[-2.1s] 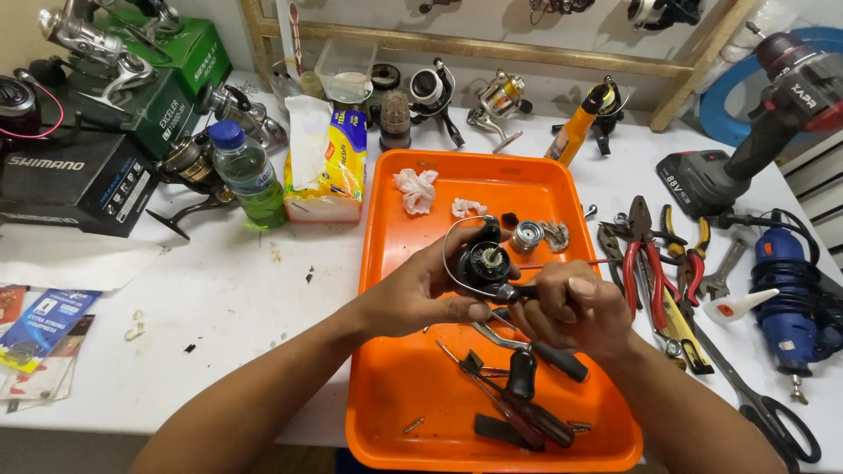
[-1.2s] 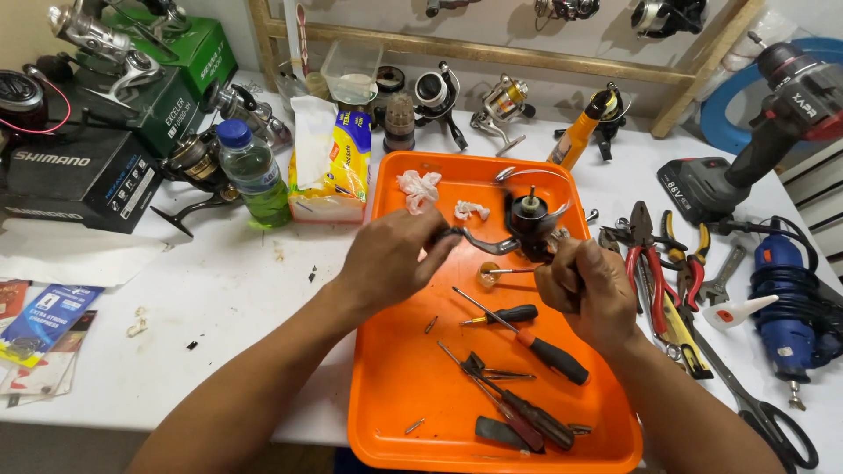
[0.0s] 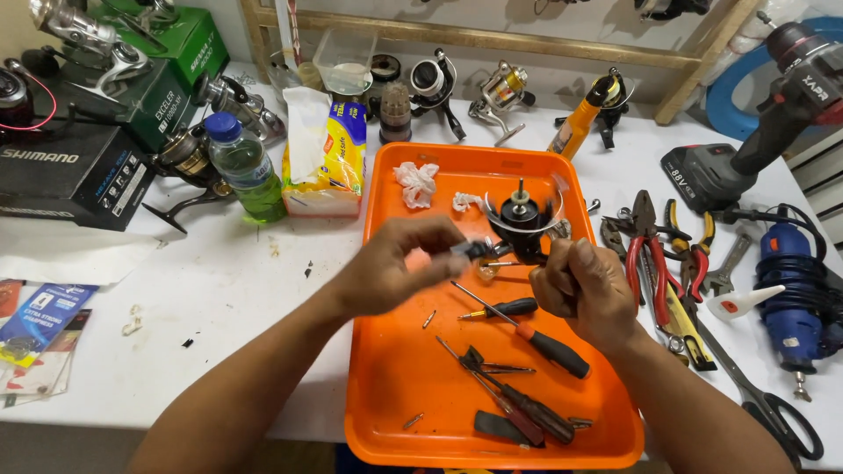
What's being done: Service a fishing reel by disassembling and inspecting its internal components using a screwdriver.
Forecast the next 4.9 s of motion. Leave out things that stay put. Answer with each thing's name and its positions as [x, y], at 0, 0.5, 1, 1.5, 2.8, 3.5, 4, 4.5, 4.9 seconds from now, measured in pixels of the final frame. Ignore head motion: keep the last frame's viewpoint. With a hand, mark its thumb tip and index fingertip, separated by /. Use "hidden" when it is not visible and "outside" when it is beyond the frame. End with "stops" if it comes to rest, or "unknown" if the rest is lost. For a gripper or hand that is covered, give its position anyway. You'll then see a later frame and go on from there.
black spinning reel without spool: [522, 229] [496, 265] [481, 277] [473, 284] [442, 233] [453, 271] [469, 301] [474, 303] [475, 306]
black and orange screwdriver with gold collar: [507, 308] [507, 308] [507, 308] [507, 308] [509, 306] [566, 249] [592, 268] [575, 275] [562, 303]
left hand: [466, 266]/[470, 262] [434, 275]/[476, 193] [489, 317]/[502, 241] [502, 331]/[494, 237] [473, 269]/[465, 200] [459, 314]/[479, 250] [470, 338]/[510, 271] [468, 320]/[516, 275] [489, 366]/[512, 268]
right hand: [585, 238]/[571, 293] [603, 271]/[593, 316] [583, 280]/[517, 301] [535, 251]/[490, 251] [524, 318]/[518, 297] [580, 264]/[553, 233] [588, 288]/[583, 262] [578, 288]/[567, 261] [534, 303]/[557, 280]

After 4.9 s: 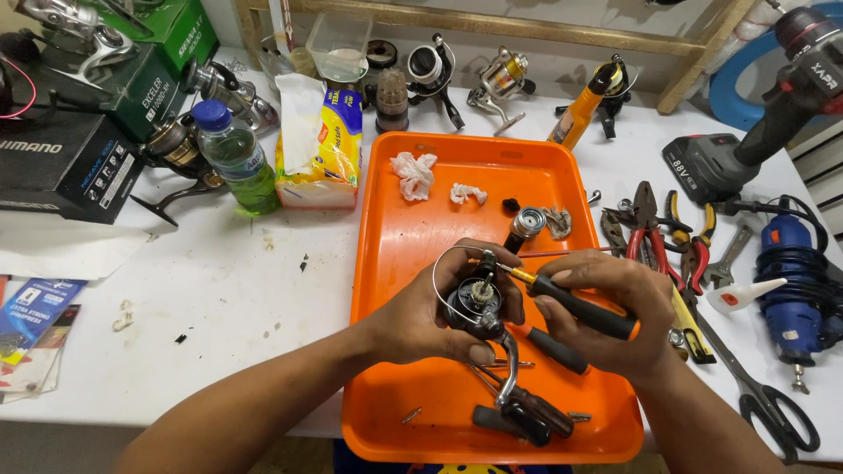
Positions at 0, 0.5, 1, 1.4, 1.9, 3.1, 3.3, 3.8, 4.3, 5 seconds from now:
black and orange screwdriver with gold collar: [566, 300] [562, 304] [570, 290] [557, 304] [540, 305] [537, 299] [544, 298] [542, 297] [548, 301] [589, 281]
left hand: [490, 365]/[513, 263] [494, 373]/[518, 258] [485, 373]/[526, 246] [485, 365]/[517, 247] [484, 341]/[509, 236] [466, 324]/[514, 235] [457, 316]/[511, 244] [453, 315]/[505, 245] [473, 334]/[509, 250] [485, 370]/[510, 276]
right hand: [536, 299]/[560, 275] [528, 298]/[544, 280] [554, 290]/[557, 259] [522, 303]/[518, 276] [517, 301]/[501, 278] [508, 294]/[501, 272] [512, 295]/[505, 272] [512, 296]/[503, 268] [510, 296]/[503, 273] [570, 275]/[567, 256]

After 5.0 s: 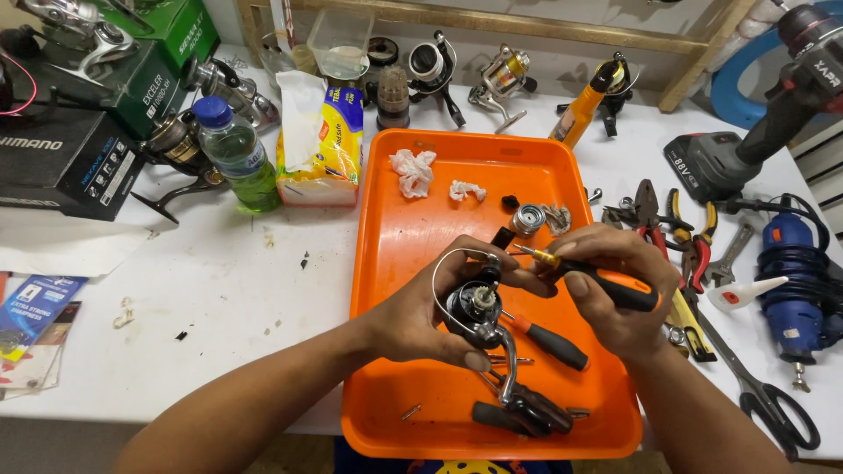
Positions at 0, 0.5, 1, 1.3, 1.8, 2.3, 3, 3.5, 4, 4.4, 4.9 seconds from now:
black and orange screwdriver with gold collar: [589, 276] [581, 301] [576, 302] [571, 297] [576, 296] [574, 297] [569, 286] [564, 292] [591, 278] [593, 281] [584, 293]
left hand: [485, 366]/[510, 273] [500, 380]/[529, 260] [507, 380]/[526, 258] [511, 378]/[524, 257] [512, 373]/[525, 249] [516, 364]/[524, 252] [514, 359]/[526, 246] [515, 357]/[521, 250] [515, 370]/[522, 252] [516, 388]/[528, 252] [518, 375]/[520, 254]
right hand: [570, 272]/[567, 253] [562, 295]/[550, 275] [554, 292]/[537, 283] [543, 291]/[530, 283] [559, 293]/[538, 279] [546, 285]/[532, 277] [556, 283]/[534, 270] [538, 283]/[523, 275] [603, 277]/[558, 258] [551, 294]/[554, 266] [540, 297]/[536, 281]

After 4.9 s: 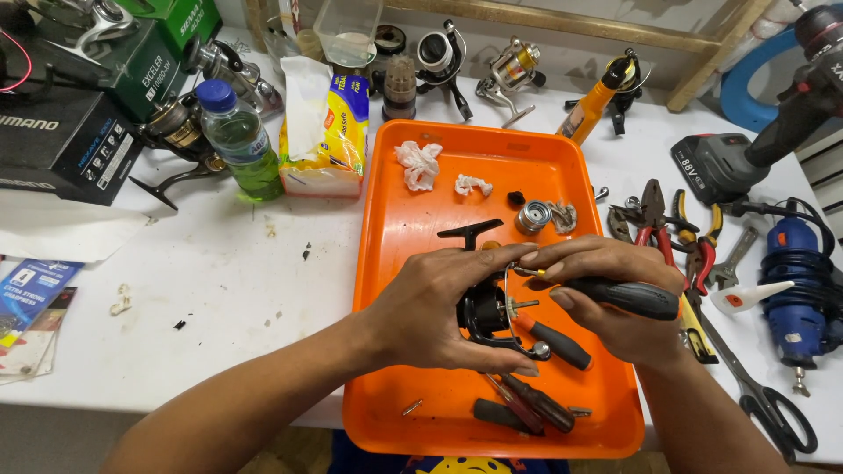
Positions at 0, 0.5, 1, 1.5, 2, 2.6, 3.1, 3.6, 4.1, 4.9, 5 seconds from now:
left hand: [527, 371]/[531, 249] [530, 369]/[530, 252] [526, 368]/[525, 252] [526, 371]/[531, 252] [526, 366]/[531, 253] [519, 348]/[508, 264] [520, 353]/[509, 269] [517, 351]/[513, 267] [523, 358]/[521, 263] [517, 357]/[519, 277] [518, 358]/[521, 275]
right hand: [551, 293]/[547, 276] [541, 290]/[540, 278] [533, 300]/[535, 279] [539, 297]/[541, 278] [554, 298]/[547, 275] [566, 293]/[554, 280] [559, 306]/[552, 286] [568, 315]/[548, 288] [563, 302]/[541, 284] [547, 313]/[532, 297] [549, 313]/[532, 294]

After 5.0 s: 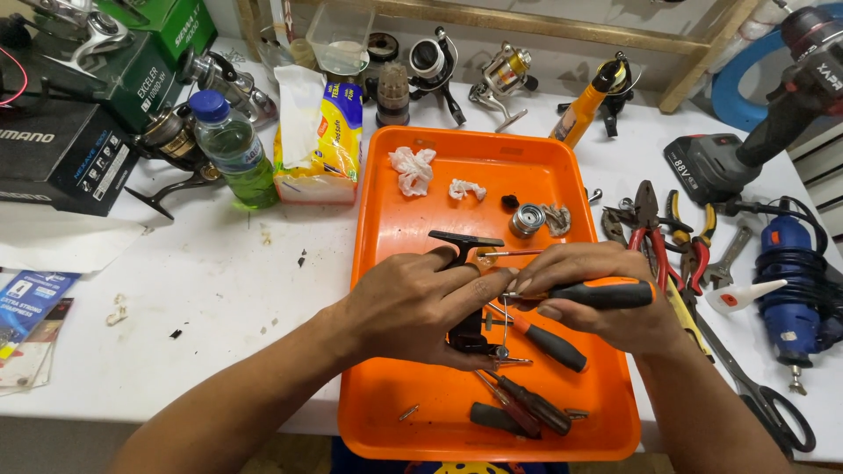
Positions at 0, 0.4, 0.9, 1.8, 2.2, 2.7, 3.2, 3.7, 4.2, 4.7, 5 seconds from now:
black spinning reel without spool: [469, 320] [468, 316] [469, 315] [444, 241] [451, 235] [452, 271] [464, 255] [473, 227] [469, 239] [464, 245] [465, 245]
black and orange screwdriver with gold collar: [580, 294] [588, 294] [583, 292] [624, 235] [586, 246] [551, 255] [552, 252] [573, 240] [564, 247] stops
left hand: [509, 359]/[510, 276] [516, 357]/[510, 273] [516, 358]/[511, 269] [471, 269]/[461, 192] [450, 213]/[458, 196] [423, 225]/[493, 241] [429, 212]/[497, 226] [420, 175]/[431, 219] [479, 274]/[480, 189] [484, 279]/[492, 213] [468, 268]/[484, 210]
right hand: [538, 314]/[522, 295] [554, 305]/[533, 292] [543, 298]/[525, 287] [589, 226]/[571, 217] [547, 245]/[529, 234] [512, 261]/[499, 230] [517, 252]/[503, 266] [541, 235]/[519, 252] [526, 238]/[518, 262] [523, 246]/[514, 271] [526, 243]/[517, 269]

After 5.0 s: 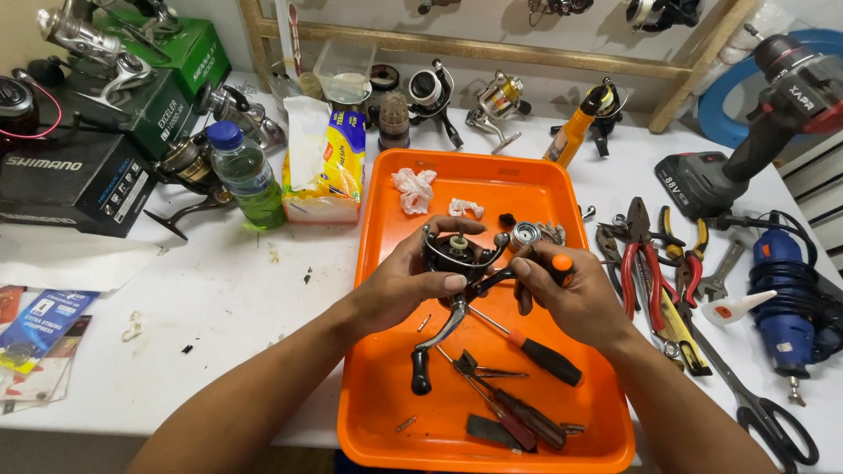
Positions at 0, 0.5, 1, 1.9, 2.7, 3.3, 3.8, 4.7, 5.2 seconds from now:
black spinning reel without spool: [456, 261] [448, 272] [440, 268] [446, 292] [445, 283] [452, 290] [459, 281] [456, 261] [469, 278]
black and orange screwdriver with gold collar: [552, 263] [542, 267] [589, 239] [586, 248] [586, 263] [584, 258] [597, 230] [545, 245] [548, 252]
left hand: [458, 282]/[474, 227] [454, 305]/[489, 241] [456, 296]/[475, 232] [476, 326]/[481, 273] [486, 286]/[477, 260] [486, 318]/[461, 265] [460, 283]/[478, 275] [478, 285]/[473, 238] [505, 312]/[479, 249]
right hand: [513, 258]/[506, 283] [506, 266]/[498, 288] [566, 233]/[542, 221] [576, 257]/[559, 231] [575, 268]/[566, 251] [597, 256]/[572, 244] [605, 245]/[595, 217] [513, 256]/[513, 235] [514, 292]/[516, 253]

